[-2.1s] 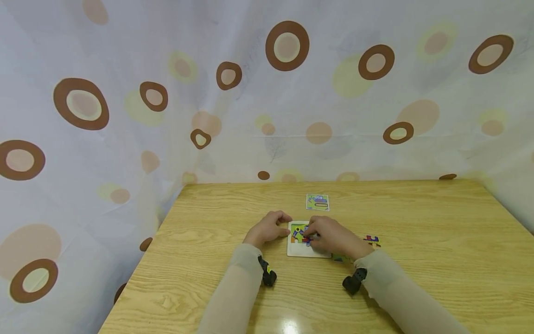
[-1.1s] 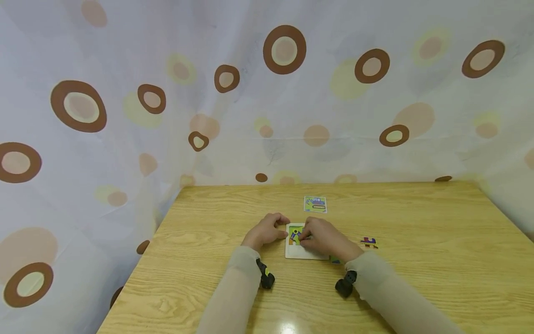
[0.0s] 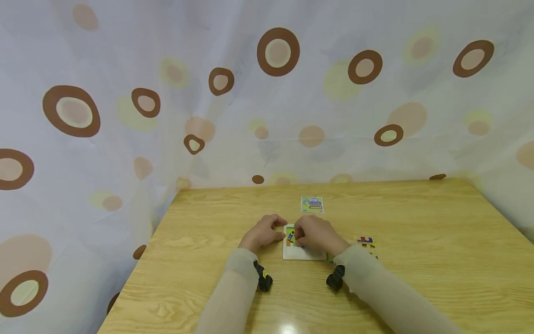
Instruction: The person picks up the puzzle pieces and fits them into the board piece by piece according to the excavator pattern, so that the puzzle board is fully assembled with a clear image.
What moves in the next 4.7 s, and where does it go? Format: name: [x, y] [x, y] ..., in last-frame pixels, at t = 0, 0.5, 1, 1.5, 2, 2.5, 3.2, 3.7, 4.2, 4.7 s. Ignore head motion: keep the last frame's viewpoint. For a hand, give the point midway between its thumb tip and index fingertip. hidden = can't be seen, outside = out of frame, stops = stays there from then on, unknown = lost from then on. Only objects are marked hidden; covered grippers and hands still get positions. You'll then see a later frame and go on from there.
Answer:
purple and dark red striped puzzle piece: [365, 241] [365, 241] [365, 241] [365, 241] [365, 241] [366, 241] [365, 239] [347, 233] [324, 235] [315, 237]
right hand: [302, 239] [301, 238] [312, 233] [339, 227] [361, 230] [368, 239] [368, 237] [350, 233] [329, 235] [319, 236]

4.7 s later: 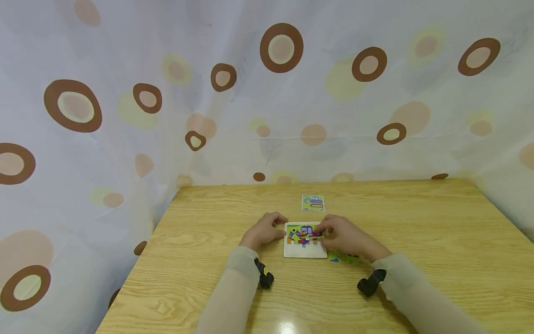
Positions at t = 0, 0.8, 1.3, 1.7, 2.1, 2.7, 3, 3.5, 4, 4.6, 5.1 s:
green puzzle piece with blue corner: [335, 256] [335, 256] [335, 256] [335, 256] [335, 256] [335, 256] [334, 254] [334, 255] [323, 248] [301, 245] [295, 246]
right hand: [321, 235] [317, 236] [317, 237] [317, 237] [324, 233] [335, 245] [336, 251] [336, 249] [325, 243] [305, 241] [299, 243]

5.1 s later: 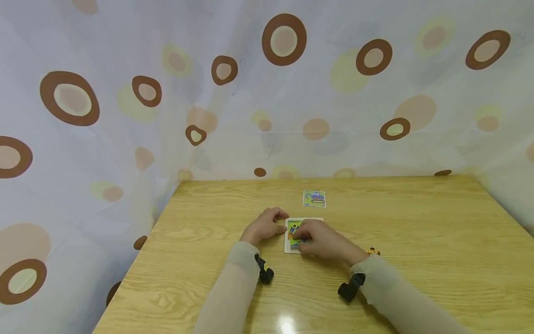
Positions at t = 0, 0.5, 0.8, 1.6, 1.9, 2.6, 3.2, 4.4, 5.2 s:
lime green puzzle piece with dark tip: [353, 256] [353, 256] [353, 256] [353, 256] [353, 256] [353, 256] [353, 256] [356, 255] [330, 244]
right hand: [300, 239] [299, 242] [298, 243] [299, 243] [304, 238] [332, 235] [357, 242] [355, 248] [334, 241]

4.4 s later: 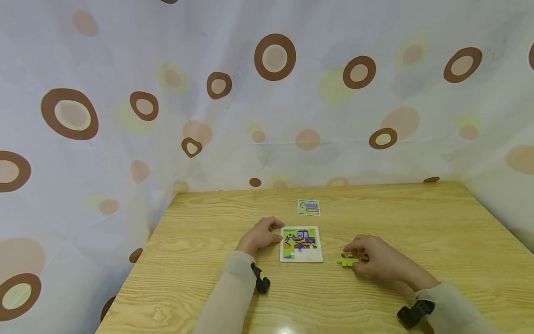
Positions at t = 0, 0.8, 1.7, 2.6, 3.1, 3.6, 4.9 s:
lime green puzzle piece with dark tip: [349, 260] [324, 250] [301, 252] stops
right hand: [349, 254] [327, 247] [307, 250] [303, 250] stops

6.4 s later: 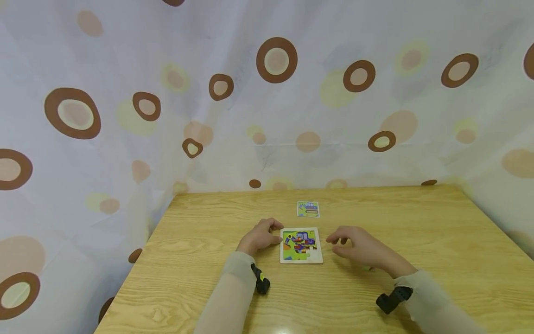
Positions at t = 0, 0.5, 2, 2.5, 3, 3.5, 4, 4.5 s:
green puzzle piece with orange and black pattern: [366, 259] [366, 259] [365, 258] [348, 250] [321, 250] [312, 252] stops
right hand: [333, 241] [352, 241] [363, 254] [348, 247] [326, 248] [316, 250] stops

